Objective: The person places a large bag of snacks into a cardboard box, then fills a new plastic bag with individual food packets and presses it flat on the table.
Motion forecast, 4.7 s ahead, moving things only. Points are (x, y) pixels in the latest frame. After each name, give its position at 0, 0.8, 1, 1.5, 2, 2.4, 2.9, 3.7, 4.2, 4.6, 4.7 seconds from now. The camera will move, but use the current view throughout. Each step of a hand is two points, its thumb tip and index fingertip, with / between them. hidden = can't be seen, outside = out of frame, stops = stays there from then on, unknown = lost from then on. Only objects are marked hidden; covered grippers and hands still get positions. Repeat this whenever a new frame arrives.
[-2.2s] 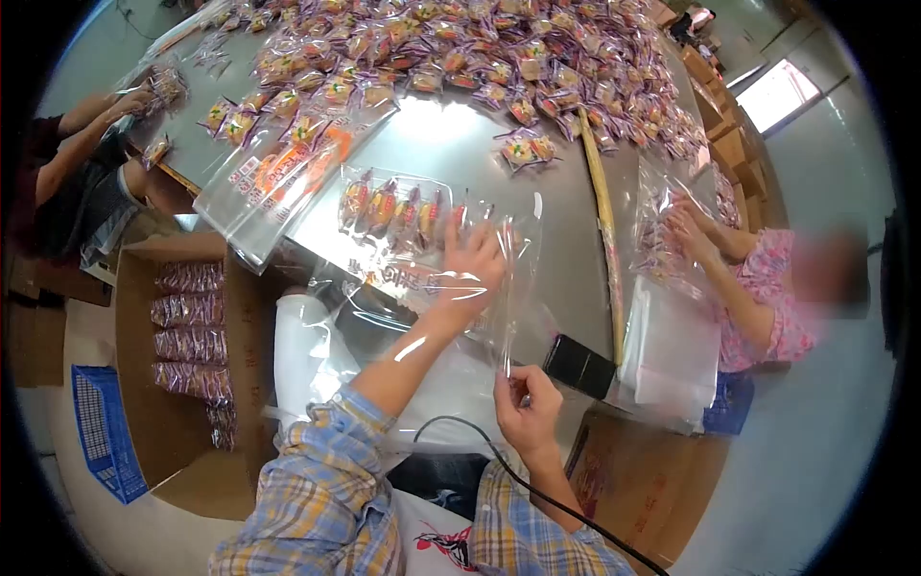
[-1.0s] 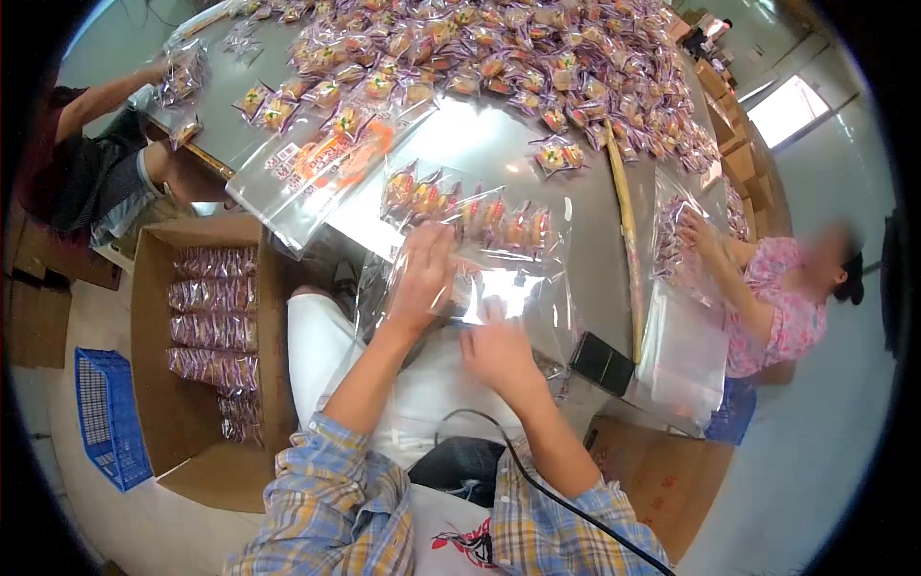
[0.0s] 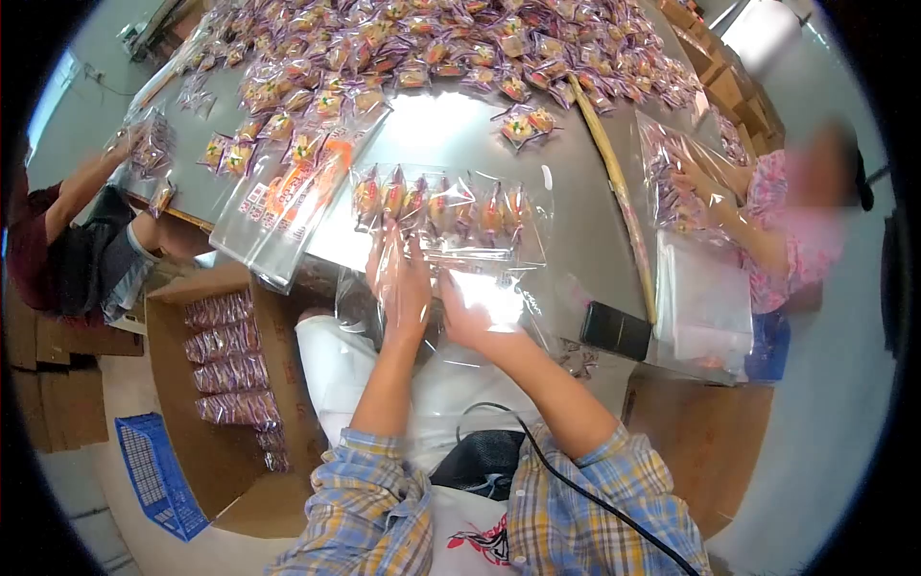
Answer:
purple-edged wrapped cake: (540, 122) (540, 122) (540, 122) (540, 123) (529, 143) (678, 232) (499, 391) (495, 328) (488, 319) (476, 322) (477, 320)
purple-edged wrapped cake: (517, 128) (517, 128) (517, 128) (517, 128) (517, 140) (644, 235) (460, 391) (443, 332) stops
left hand: (412, 243)/(394, 224) (437, 248)/(431, 225) (471, 255)/(474, 223) (485, 243)/(485, 214) (482, 242)/(483, 216) (482, 236)/(483, 221) (483, 249)/(483, 228) (446, 329)/(432, 300) (419, 316)/(436, 302) (437, 321)/(442, 306) (436, 321)/(441, 308)
right hand: (448, 300)/(442, 268) (461, 324)/(453, 288) (549, 376)/(517, 367) (528, 147)/(558, 116) (517, 157)/(530, 117) (699, 250)/(648, 186) (468, 426)/(465, 373) (469, 358)/(510, 307) (470, 339)/(495, 296) (453, 350)/(482, 294) (454, 350)/(483, 295)

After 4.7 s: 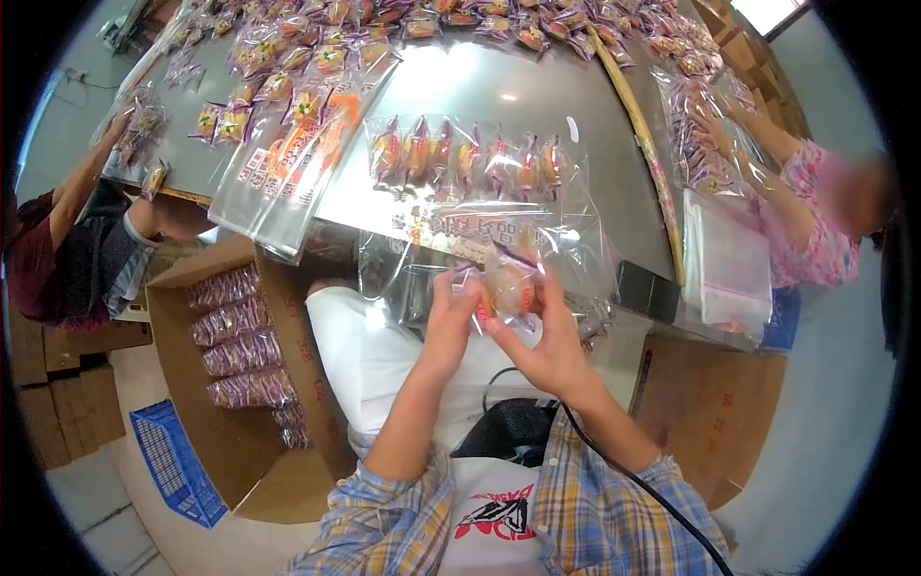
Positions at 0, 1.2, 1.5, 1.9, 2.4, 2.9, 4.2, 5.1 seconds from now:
purple-edged wrapped cake: (514, 284) (526, 170) (522, 152) (519, 155) (522, 151) (521, 140) (526, 136) hidden
purple-edged wrapped cake: (472, 294) hidden hidden hidden hidden hidden (504, 215) (517, 154)
left hand: (466, 285)/(469, 271) (487, 196)/(493, 151) (487, 183)/(489, 147) (486, 171)/(475, 152) (478, 169)/(467, 160) (483, 167)/(469, 149) (513, 239)/(479, 213) (483, 160)/(470, 131)
right hand: (494, 319)/(523, 256) (532, 173)/(519, 161) (511, 163)/(547, 147) (504, 163)/(530, 141) (504, 161)/(526, 141) (491, 164)/(501, 131) (523, 244)/(516, 197) (497, 151)/(521, 132)

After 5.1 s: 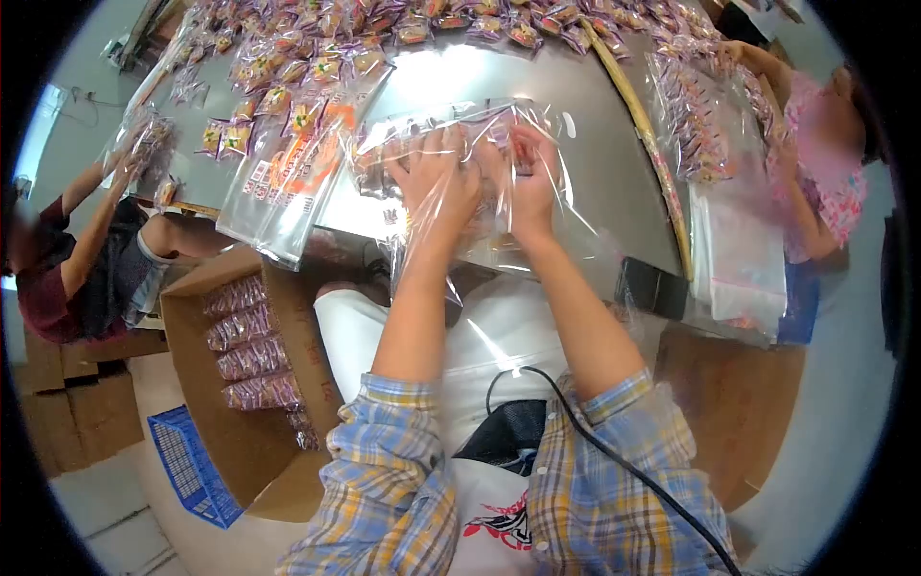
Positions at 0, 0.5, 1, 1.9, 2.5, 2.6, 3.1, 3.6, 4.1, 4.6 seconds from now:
clear printed plastic bag: (463, 216) (469, 210) (465, 208) (462, 202) (469, 213) (472, 209) (464, 203) (452, 202) (450, 198) (446, 192)
row of purple-edged snack packets: (446, 150) (442, 139) (440, 138) (440, 134) (448, 135) (452, 134) (461, 124) (451, 126) (452, 120) (455, 112)
purple-edged wrapped cake: (499, 153) (493, 140) (478, 136) hidden hidden hidden hidden hidden hidden hidden
left hand: (472, 161)/(458, 132) (462, 156)/(451, 130) (451, 144)/(440, 130) (448, 159)/(455, 126) (470, 144)/(478, 111) (466, 145)/(474, 114) (439, 158)/(430, 115) (419, 147)/(404, 114) (411, 135)/(399, 104) (409, 126)/(403, 98)
right hand: (484, 151)/(508, 130) (476, 151)/(498, 120) (462, 141)/(475, 118) (469, 150)/(466, 116) (501, 252)/(506, 209) (497, 261)/(506, 223) (456, 165)/(462, 116) (455, 148)/(444, 116) (439, 145)/(447, 110) (443, 129)/(447, 100)

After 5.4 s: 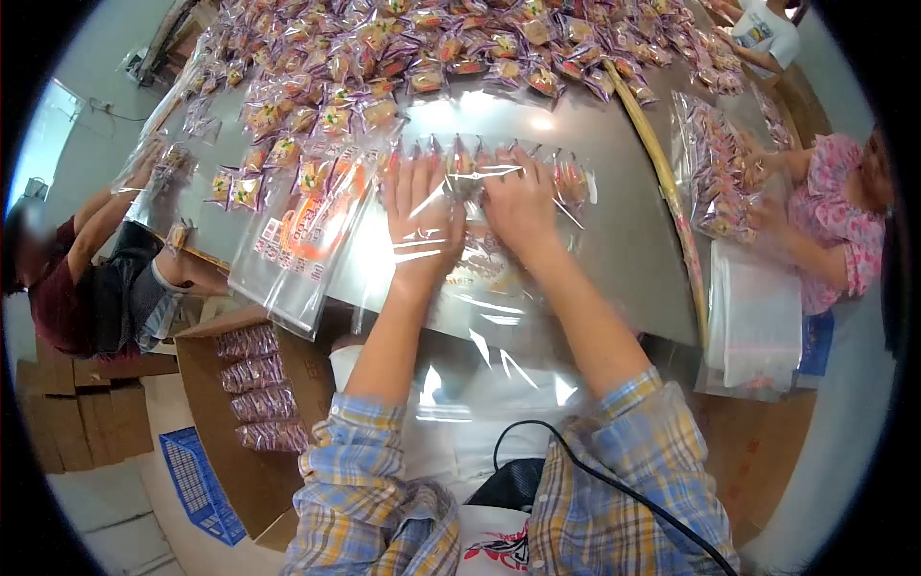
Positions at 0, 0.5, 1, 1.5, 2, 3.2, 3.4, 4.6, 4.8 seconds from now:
clear printed plastic bag: (481, 256) (492, 266) (488, 268) (494, 269) (490, 263) (475, 282) (476, 278) (472, 257) (464, 251)
row of purple-edged snack packets: (486, 176) (484, 185) (479, 186) (476, 179) (476, 175) (486, 197) (484, 193) (470, 195) (462, 193)
left hand: (453, 206)/(441, 169) (483, 365)/(461, 351) (391, 327)/(389, 293) (404, 328)/(399, 295) (390, 323)/(384, 293) (470, 213)/(476, 180) (473, 210)/(479, 176) (495, 233)/(502, 203) (493, 237)/(503, 201)
right hand: (492, 184)/(484, 159) (427, 228)/(411, 186) (424, 206)/(399, 185) (396, 225)/(396, 179) (409, 212)/(397, 190) (498, 214)/(493, 183) (496, 212)/(493, 175) (537, 105)/(546, 66) (522, 96)/(532, 66)

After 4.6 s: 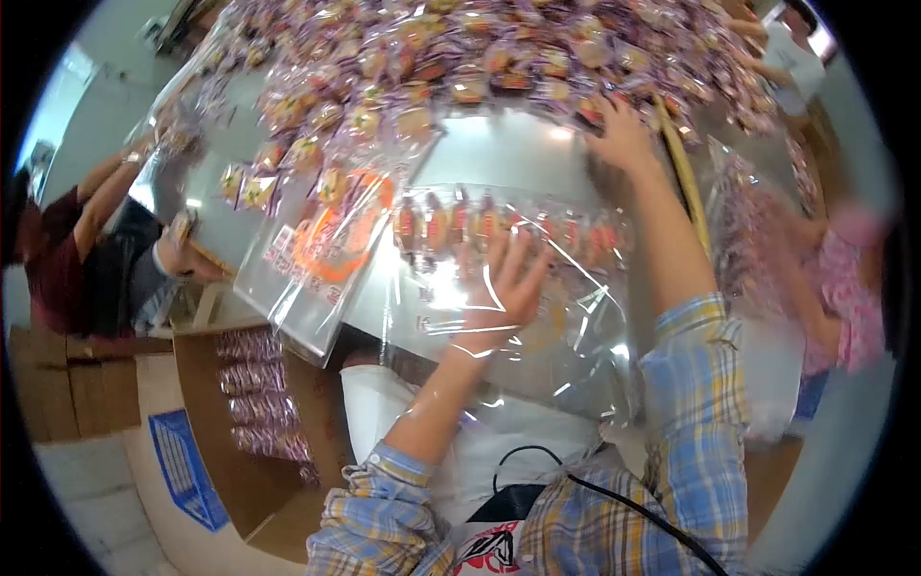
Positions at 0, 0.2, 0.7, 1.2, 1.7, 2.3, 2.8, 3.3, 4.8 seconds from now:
clear printed plastic bag: (504, 302) (497, 294) (510, 315) (529, 338) (521, 337) (508, 337) (515, 337) stops
row of purple-edged snack packets: (509, 235) (500, 230) (512, 239) (526, 254) (523, 253) (515, 249) (516, 254) stops
purple-edged wrapped cake: (596, 112) (586, 110) (678, 330) (534, 410) (560, 301) (549, 297) (570, 336) (550, 330) (564, 305)
left hand: (531, 278)/(544, 249) (528, 282)/(545, 248) (521, 273)/(520, 234) (556, 278)/(545, 238) (514, 286)/(514, 245) (513, 287)/(512, 249) (514, 286)/(509, 259) (512, 294)/(527, 265) (516, 291)/(520, 255)
right hand: (584, 136)/(599, 95) (567, 121)/(581, 89) (702, 366)/(680, 293) (515, 424)/(539, 374) (534, 308)/(576, 268) (539, 310)/(560, 277) (543, 334)/(579, 308) (546, 332)/(571, 309) (548, 324)/(593, 294)

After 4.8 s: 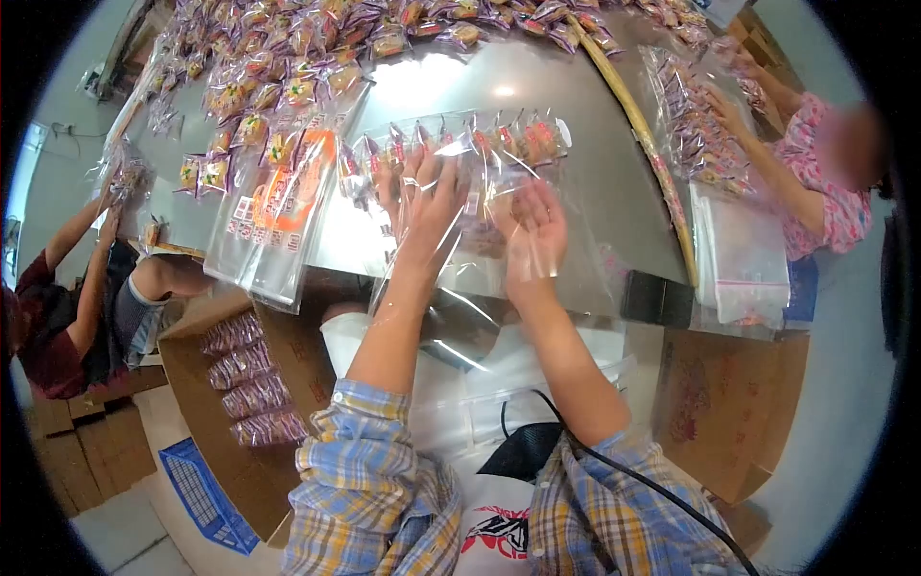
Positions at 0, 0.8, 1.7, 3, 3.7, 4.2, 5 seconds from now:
clear printed plastic bag: (468, 230) (470, 231) (463, 222) (458, 220) (455, 208) (456, 210) (462, 214)
row of purple-edged snack packets: (453, 156) (451, 155) (444, 147) (443, 136) stops
purple-edged wrapped cake: (507, 192) (484, 156) hidden hidden hidden hidden hidden
left hand: (460, 192)/(452, 153) (446, 189)/(440, 161) (430, 164)/(425, 139) (440, 158)/(443, 119) (432, 165)/(426, 122) (422, 147)/(418, 124) (462, 162)/(445, 112)
right hand: (495, 209)/(535, 178) (465, 174)/(464, 138) (458, 166)/(453, 124) (476, 148)/(455, 116) (451, 149)/(445, 111) (445, 150)/(443, 118) (469, 159)/(460, 102)

